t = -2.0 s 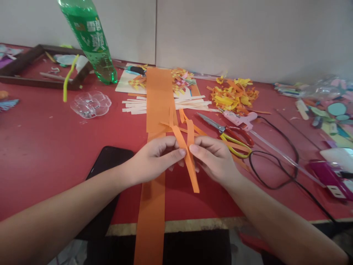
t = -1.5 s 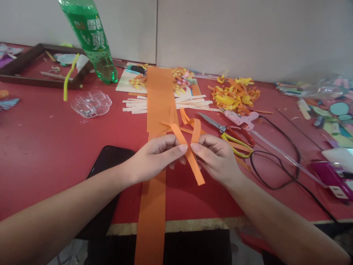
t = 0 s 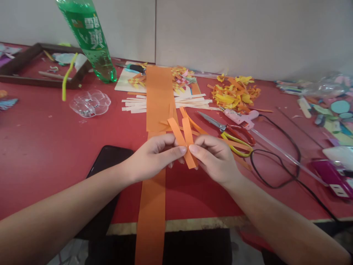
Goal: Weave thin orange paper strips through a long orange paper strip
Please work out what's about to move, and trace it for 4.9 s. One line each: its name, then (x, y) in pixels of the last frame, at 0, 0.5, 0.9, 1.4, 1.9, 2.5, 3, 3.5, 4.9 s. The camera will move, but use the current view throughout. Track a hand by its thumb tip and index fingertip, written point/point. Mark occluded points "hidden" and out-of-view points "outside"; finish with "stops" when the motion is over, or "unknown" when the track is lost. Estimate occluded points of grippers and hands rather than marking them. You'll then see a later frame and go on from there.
thin orange paper strips: (186, 144) (186, 141) (185, 138) (182, 141) (161, 149) (165, 142) (187, 136) (218, 127) hidden
long wide orange paper strip: (152, 202) (152, 202) (152, 202) (152, 202) (152, 202) (152, 202) (152, 202) (152, 202) (219, 136)
left hand: (190, 147)/(185, 157) (192, 153)/(188, 165) (187, 146)/(184, 158) (189, 158)/(181, 167) (177, 131)/(171, 129) (177, 129)/(176, 135) (182, 136)/(182, 140) (161, 120)/(162, 126) (183, 146)/(182, 135)
right hand: (189, 145)/(195, 158) (190, 143)/(195, 154) (190, 145)/(195, 155) (185, 153)/(194, 153) (178, 164)/(188, 158) (186, 142)/(184, 141) (182, 99)/(180, 110) (210, 124)/(215, 126) (220, 144)/(202, 118)

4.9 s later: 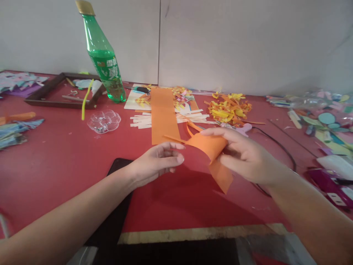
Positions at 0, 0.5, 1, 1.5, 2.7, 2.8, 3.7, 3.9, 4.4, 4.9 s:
long wide orange paper strip: (214, 149) (203, 164) (211, 166) (221, 159) (241, 144) (240, 143) (239, 140) stops
left hand: (186, 159)/(184, 149) (178, 147)/(176, 148) (180, 157)/(183, 156) (187, 172)/(188, 154) (187, 157)/(181, 150) (186, 156)/(180, 151) (188, 155)/(185, 159) (188, 155)/(185, 158) (186, 160)/(182, 158) (186, 158)/(180, 159)
right hand: (216, 156)/(200, 135) (215, 159)/(195, 138) (180, 171)/(184, 156) (186, 161)/(180, 161) (187, 156)/(187, 157) (187, 157)/(186, 156) (188, 152)/(188, 158) stops

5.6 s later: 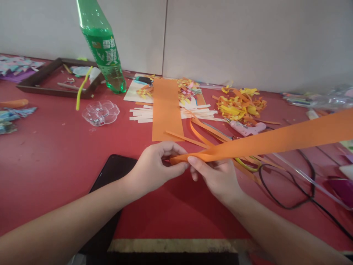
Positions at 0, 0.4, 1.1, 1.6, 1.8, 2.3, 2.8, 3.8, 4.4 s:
long wide orange paper strip: (262, 142) (265, 144) (252, 133) (234, 121) (233, 119) (223, 125) (209, 133) (209, 138) (204, 144)
left hand: (187, 165)/(186, 162) (186, 158)/(176, 152) (190, 159)/(184, 162) (191, 162)/(179, 163) (193, 163)/(186, 171) (191, 162)/(186, 174) (191, 164)/(190, 176) (192, 167)/(188, 179) (194, 168)/(187, 180)
right hand: (188, 156)/(188, 163) (198, 146)/(202, 160) (188, 160)/(186, 161) (206, 143)/(211, 154) (198, 152)/(203, 160) (198, 150)/(203, 158) (194, 156)/(196, 162) (200, 151)/(205, 159) (199, 153)/(206, 160)

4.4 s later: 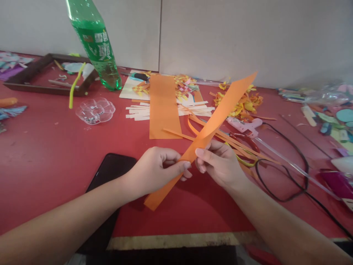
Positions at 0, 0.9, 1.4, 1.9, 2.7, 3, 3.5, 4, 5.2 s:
long wide orange paper strip: (202, 140) (190, 154) (190, 154) (180, 170) (190, 192) (179, 196) (176, 204) (167, 208) (167, 214)
left hand: (192, 164)/(186, 177) (191, 165)/(190, 176) (191, 165)/(183, 179) (193, 159)/(194, 176) (201, 169)/(194, 175) (190, 166)/(182, 177) (191, 169)/(180, 179) (191, 166)/(183, 180) (193, 165)/(192, 176)
right hand: (197, 149)/(204, 156) (192, 155)/(195, 160) (201, 145)/(207, 150) (192, 155)/(198, 161) (194, 155)/(203, 160) (190, 158)/(198, 162) (195, 150)/(204, 156) (194, 152)/(201, 159) (192, 152)/(202, 160)

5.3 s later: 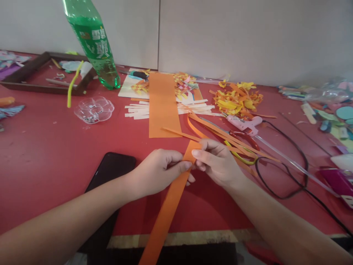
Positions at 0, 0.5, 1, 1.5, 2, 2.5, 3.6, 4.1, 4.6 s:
long wide orange paper strip: (167, 213) (167, 213) (167, 213) (173, 212) (177, 205) (213, 188) (221, 205) (204, 200) (193, 182)
left hand: (193, 163)/(192, 174) (192, 163)/(184, 175) (186, 164)/(197, 147) (187, 163)/(198, 144) (189, 156)/(190, 131) (179, 138)/(170, 120) (189, 162)/(187, 167) (182, 144)/(178, 149) (162, 122)/(158, 130)
right hand: (192, 151)/(202, 159) (192, 152)/(203, 157) (194, 148)/(202, 154) (193, 148)/(202, 154) (206, 131)/(207, 135) (190, 150)/(196, 156) (189, 158)/(192, 161) (190, 158)/(193, 161) (187, 162)/(191, 163)

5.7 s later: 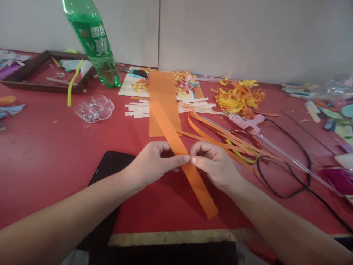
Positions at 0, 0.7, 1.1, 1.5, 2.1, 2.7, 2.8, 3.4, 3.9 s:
long wide orange paper strip: (183, 156) (181, 147) (181, 147) (173, 132) (159, 129) (183, 141) (200, 175) (209, 184) (212, 207)
left hand: (195, 160)/(191, 158) (190, 148)/(184, 152) (191, 151)/(184, 154) (184, 139)/(174, 147) (145, 112)/(142, 116) (163, 126)/(158, 132) (184, 143)/(181, 149) (177, 132)/(167, 136) (191, 161)/(185, 161)
right hand: (189, 158)/(192, 160) (188, 154)/(190, 156) (189, 156)/(193, 159) (188, 158)/(193, 161) (198, 153)/(202, 154) (221, 139)/(225, 152) (210, 132)/(207, 149) (196, 157)/(206, 163) (191, 152)/(193, 156)

